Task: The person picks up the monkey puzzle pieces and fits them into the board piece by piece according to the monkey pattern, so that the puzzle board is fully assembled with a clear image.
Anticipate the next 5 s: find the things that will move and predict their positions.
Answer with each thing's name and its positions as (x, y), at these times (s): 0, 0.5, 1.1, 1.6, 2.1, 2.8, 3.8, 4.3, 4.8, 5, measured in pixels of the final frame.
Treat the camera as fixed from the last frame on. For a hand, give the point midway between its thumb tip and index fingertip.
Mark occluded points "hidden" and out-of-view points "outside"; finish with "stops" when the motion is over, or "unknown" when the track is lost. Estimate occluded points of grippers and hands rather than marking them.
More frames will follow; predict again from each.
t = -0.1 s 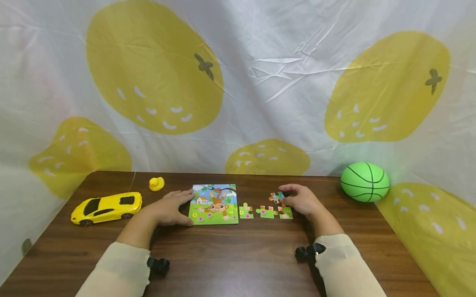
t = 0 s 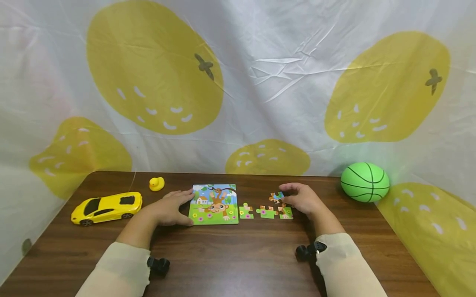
blue and orange puzzle piece: (277, 197) (278, 197) (280, 196) (281, 195) (260, 194) (232, 197) (227, 200) stops
right hand: (281, 191) (281, 194) (280, 194) (281, 191) (263, 189) (236, 193) (230, 198) stops

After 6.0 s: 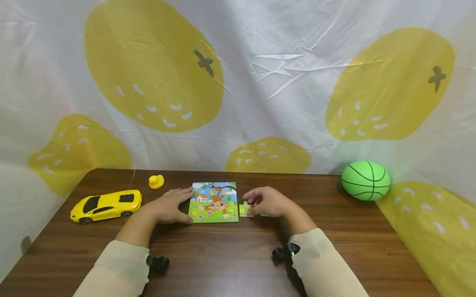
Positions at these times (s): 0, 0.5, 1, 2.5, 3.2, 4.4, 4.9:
green flowered corner puzzle piece: (245, 210) (245, 210) (246, 208) (197, 210) stops
right hand: (248, 204) (249, 207) (251, 204) (205, 208) stops

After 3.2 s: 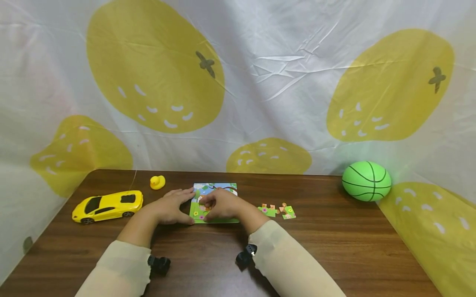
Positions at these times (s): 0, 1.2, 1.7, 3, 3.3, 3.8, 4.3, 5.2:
right hand: (207, 209) (207, 209) (207, 209) (240, 194) (261, 195) (270, 202) (269, 208) (266, 204)

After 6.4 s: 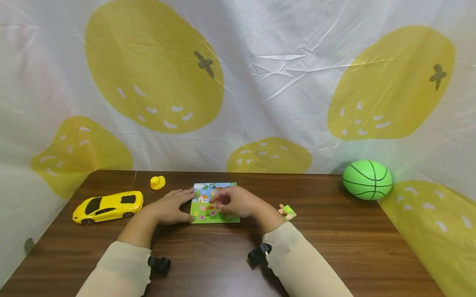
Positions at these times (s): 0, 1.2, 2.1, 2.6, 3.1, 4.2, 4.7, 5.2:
green and peach corner puzzle piece: (288, 212) (288, 212) (288, 212) (288, 212) (288, 212) (287, 211) (283, 209) (255, 205)
right hand: (219, 204) (219, 209) (244, 197) (271, 192) (283, 199) (286, 209) (281, 205) (256, 202)

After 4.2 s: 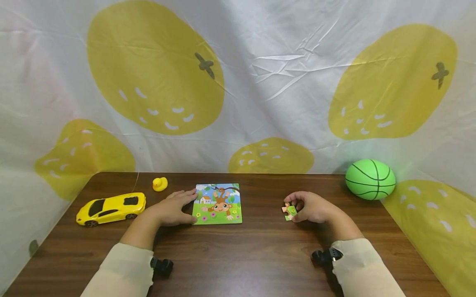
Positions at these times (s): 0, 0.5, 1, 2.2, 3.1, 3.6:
green and peach corner puzzle piece: (289, 211) (285, 210) (257, 205) (233, 212) stops
right hand: (289, 209) (283, 206) (257, 202) (234, 209) stops

